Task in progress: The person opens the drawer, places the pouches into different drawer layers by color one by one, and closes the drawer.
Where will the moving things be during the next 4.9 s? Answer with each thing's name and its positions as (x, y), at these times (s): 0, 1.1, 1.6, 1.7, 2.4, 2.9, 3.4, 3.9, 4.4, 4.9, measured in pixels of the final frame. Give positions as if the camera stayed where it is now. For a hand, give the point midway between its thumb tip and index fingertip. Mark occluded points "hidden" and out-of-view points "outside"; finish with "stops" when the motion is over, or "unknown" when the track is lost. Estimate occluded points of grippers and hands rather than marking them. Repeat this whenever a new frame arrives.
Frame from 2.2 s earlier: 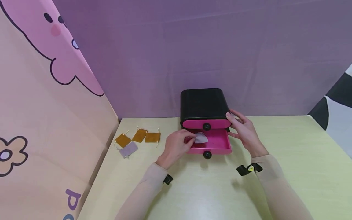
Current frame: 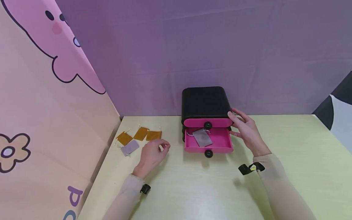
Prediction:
gray drawstring pouch: (130, 147) (130, 147) (132, 146) (132, 146) (131, 146) (132, 148) (132, 149) (135, 147) (139, 146) (146, 145)
left hand: (176, 145) (148, 147) (139, 147) (138, 147) (138, 149) (138, 150) (138, 151) (140, 148) (144, 147) (151, 146)

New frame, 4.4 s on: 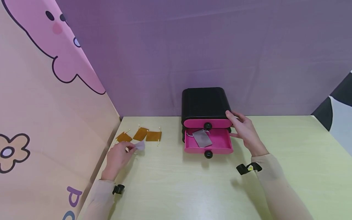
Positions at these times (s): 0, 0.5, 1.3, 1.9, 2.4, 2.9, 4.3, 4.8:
gray drawstring pouch: (139, 146) (146, 145) (159, 147) (170, 146) (186, 141) (195, 138) (202, 136) (200, 135)
left hand: (144, 147) (151, 147) (164, 148) (173, 145) (187, 141) (197, 139) (204, 136) (202, 140)

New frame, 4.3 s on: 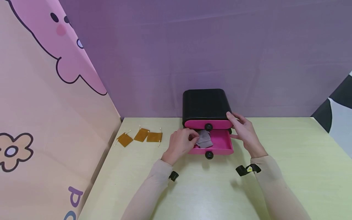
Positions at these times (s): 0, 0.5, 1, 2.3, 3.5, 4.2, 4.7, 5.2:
left hand: (204, 137) (203, 141) (208, 149) (215, 154) (214, 149) (214, 146) (213, 144) (213, 142)

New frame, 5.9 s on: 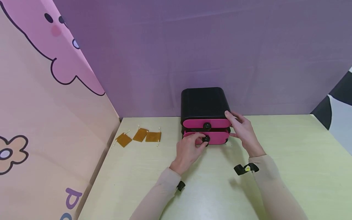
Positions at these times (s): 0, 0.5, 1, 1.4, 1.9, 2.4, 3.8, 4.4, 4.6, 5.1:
pink drawer with black knob: (212, 144) (212, 144) (212, 144) (212, 144) (205, 141) (205, 141) (206, 145) (206, 146) (207, 148) (207, 150)
left hand: (212, 139) (211, 137) (211, 135) (208, 138) (210, 142) (210, 142) (212, 147) (212, 151) (213, 153) (213, 160)

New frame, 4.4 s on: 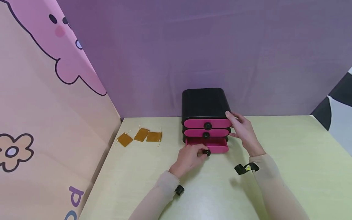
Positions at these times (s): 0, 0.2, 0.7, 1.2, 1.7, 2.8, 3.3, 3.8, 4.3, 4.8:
left hand: (213, 151) (213, 153) (213, 159) (213, 160) (211, 160) (193, 155) (183, 148) (173, 144) (163, 137) (162, 136)

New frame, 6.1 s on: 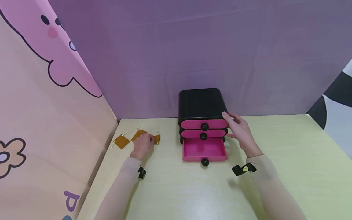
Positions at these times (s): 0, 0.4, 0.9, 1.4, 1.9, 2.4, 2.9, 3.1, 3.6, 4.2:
mustard yellow drawstring pouch: (156, 139) (156, 140) (157, 139) (163, 140) (171, 143) (178, 145) (187, 147) (190, 148) (196, 149) (199, 148)
left hand: (162, 140) (161, 140) (162, 137) (169, 137) (176, 139) (183, 142) (192, 145) (194, 144) (199, 145) (202, 145)

